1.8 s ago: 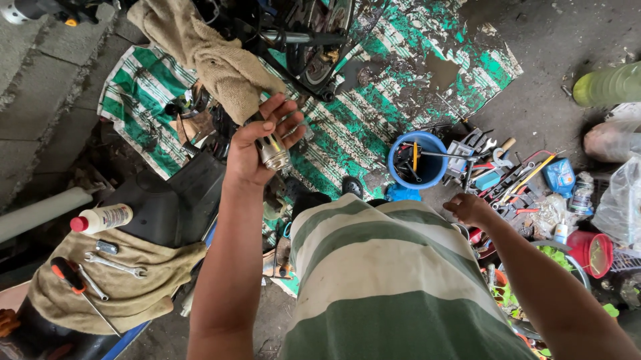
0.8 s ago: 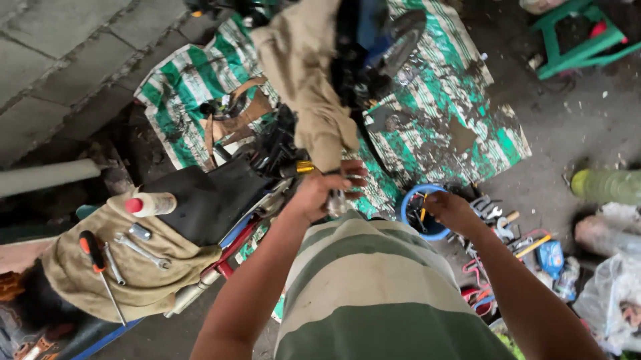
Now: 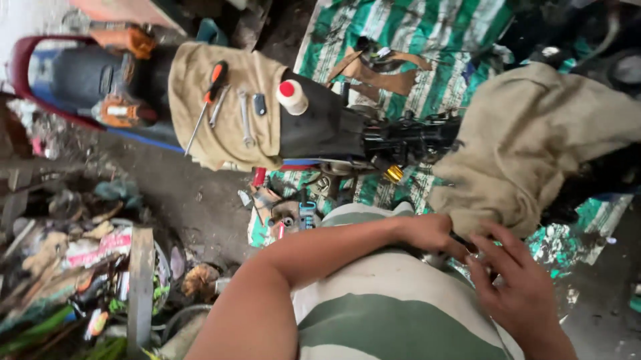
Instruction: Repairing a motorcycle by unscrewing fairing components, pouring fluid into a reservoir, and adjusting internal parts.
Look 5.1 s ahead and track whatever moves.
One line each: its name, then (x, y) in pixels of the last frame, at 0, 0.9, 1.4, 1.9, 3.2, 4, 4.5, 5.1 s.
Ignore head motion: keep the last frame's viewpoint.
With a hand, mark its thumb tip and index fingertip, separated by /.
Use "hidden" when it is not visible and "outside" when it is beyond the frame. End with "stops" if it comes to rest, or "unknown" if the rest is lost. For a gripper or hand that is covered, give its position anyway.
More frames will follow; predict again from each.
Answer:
small black reservoir cap: (259, 104) (259, 104) (262, 100) (251, 98) (566, 189) (560, 186) stops
motorcycle handlebar draped with a rag: (531, 125) (514, 112) (514, 115) (532, 118) stops
left hand: (465, 258)/(443, 254) (259, 119)/(244, 98) (266, 113)/(261, 82) (253, 109)/(251, 84) (554, 207)/(618, 161) (557, 209)/(602, 163) (540, 208)/(578, 170) (564, 203)/(599, 137)
right hand: (471, 258)/(473, 240) (440, 239)/(442, 220) (428, 243)/(431, 217) (428, 244)/(434, 220) (553, 263)/(574, 247) (566, 222)/(604, 199) (563, 209)/(603, 182) (554, 212)/(596, 183)

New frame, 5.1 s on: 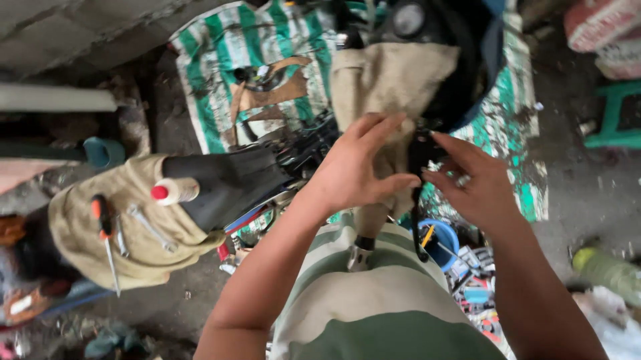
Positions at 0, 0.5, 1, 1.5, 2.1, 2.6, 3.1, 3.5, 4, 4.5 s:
orange and black screwdriver: (106, 237) (106, 237) (106, 237) (91, 235) (358, 121) (589, 96) (542, 93) (532, 94) (493, 92) (482, 100)
left hand: (414, 180)/(403, 112) (187, 210)/(179, 203) (120, 257)/(113, 250) (100, 271)/(99, 265) (331, 164)/(345, 150) (432, 143)/(450, 132) (433, 137)/(447, 127) (428, 137)/(441, 124) (435, 138)/(429, 127) (435, 142)/(429, 131)

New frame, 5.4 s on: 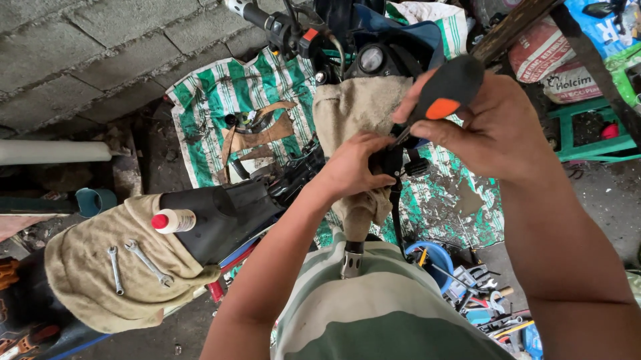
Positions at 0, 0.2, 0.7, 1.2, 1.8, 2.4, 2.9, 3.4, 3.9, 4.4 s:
orange and black screwdriver: (433, 102) (429, 105) (453, 103) (443, 93) (447, 92) (443, 95) (442, 103) (436, 104) (509, 142) (485, 140)
right hand: (412, 127)/(408, 102) (404, 142)/(413, 102) (416, 125)/(418, 92) (423, 115)/(413, 95) (425, 117)/(428, 75) (416, 125)/(425, 82) (397, 131)/(421, 93) (401, 128)/(413, 111) (466, 156)/(473, 140) (448, 152)/(453, 139)

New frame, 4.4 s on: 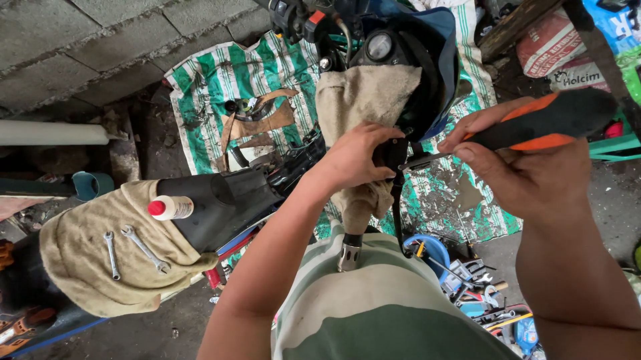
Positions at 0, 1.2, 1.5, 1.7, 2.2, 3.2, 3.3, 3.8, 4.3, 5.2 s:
orange and black screwdriver: (501, 134) (480, 147) (480, 149) (477, 154) (469, 147) (480, 160) (479, 160) (479, 162) (474, 171) (480, 143)
left hand: (394, 177)/(403, 133) (390, 178)/(401, 134) (389, 177)/(400, 136) (400, 180)/(402, 135) (402, 176)/(401, 137) (426, 172)/(427, 162) (424, 172)/(428, 162) (419, 171)/(426, 160) (424, 174)/(424, 166) (421, 166)/(431, 156)
right hand: (459, 146)/(466, 132) (460, 174)/(478, 94) (431, 172)/(473, 111) (420, 177)/(469, 143) (436, 168)/(456, 127) (448, 199)/(460, 126) (476, 185)/(457, 135) (471, 183)/(461, 134) (464, 191)/(444, 153) (500, 184)/(483, 95)

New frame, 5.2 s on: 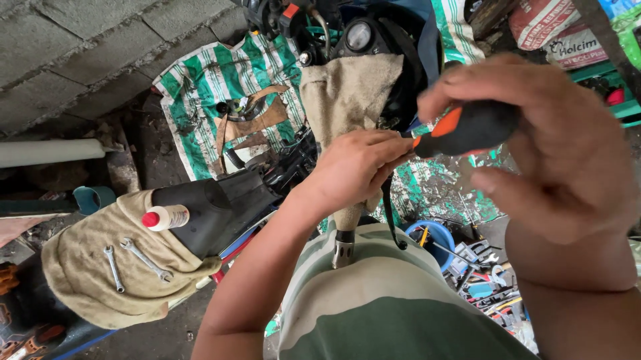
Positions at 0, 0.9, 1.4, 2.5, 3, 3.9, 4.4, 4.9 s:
orange and black screwdriver: (453, 133) (453, 156) (459, 143) (466, 131) (463, 127) (469, 148) (467, 143) (463, 135)
left hand: (407, 156)/(417, 145) (407, 160)/(408, 155) (410, 159)/(417, 148) (400, 156)/(414, 144) (402, 158)/(408, 152) (398, 159)/(414, 145) (408, 160)/(414, 152) (400, 159)/(410, 148)
right hand: (477, 175)/(451, 83) (482, 188)/(446, 137) (481, 163)/(454, 115) (436, 165)/(490, 92) (427, 172)/(481, 83) (491, 189)/(450, 116) (483, 176)/(447, 113) (491, 176)/(453, 104)

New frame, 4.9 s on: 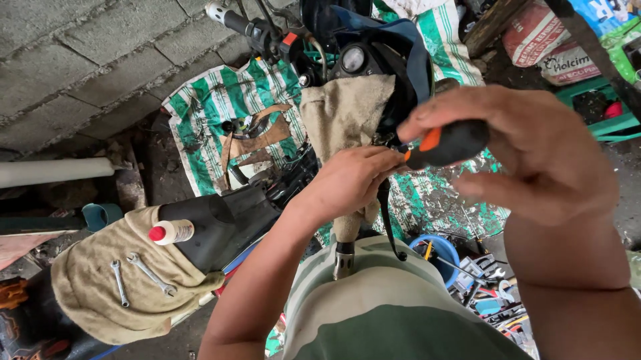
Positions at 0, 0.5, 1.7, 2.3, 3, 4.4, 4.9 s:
orange and black screwdriver: (437, 146) (441, 150) (425, 156) (417, 155) (423, 161) (414, 150) (441, 87)
left hand: (392, 171)/(402, 160) (398, 172)/(407, 163) (392, 170)/(397, 164) (388, 172)/(396, 161) (387, 173)/(394, 165) (380, 171)/(382, 172) (385, 139)/(397, 122)
right hand: (462, 182)/(426, 119) (443, 180)/(416, 122) (434, 179)/(404, 131) (433, 176)/(412, 128) (422, 190)/(417, 142) (387, 181)/(405, 123) (422, 105)/(444, 45)

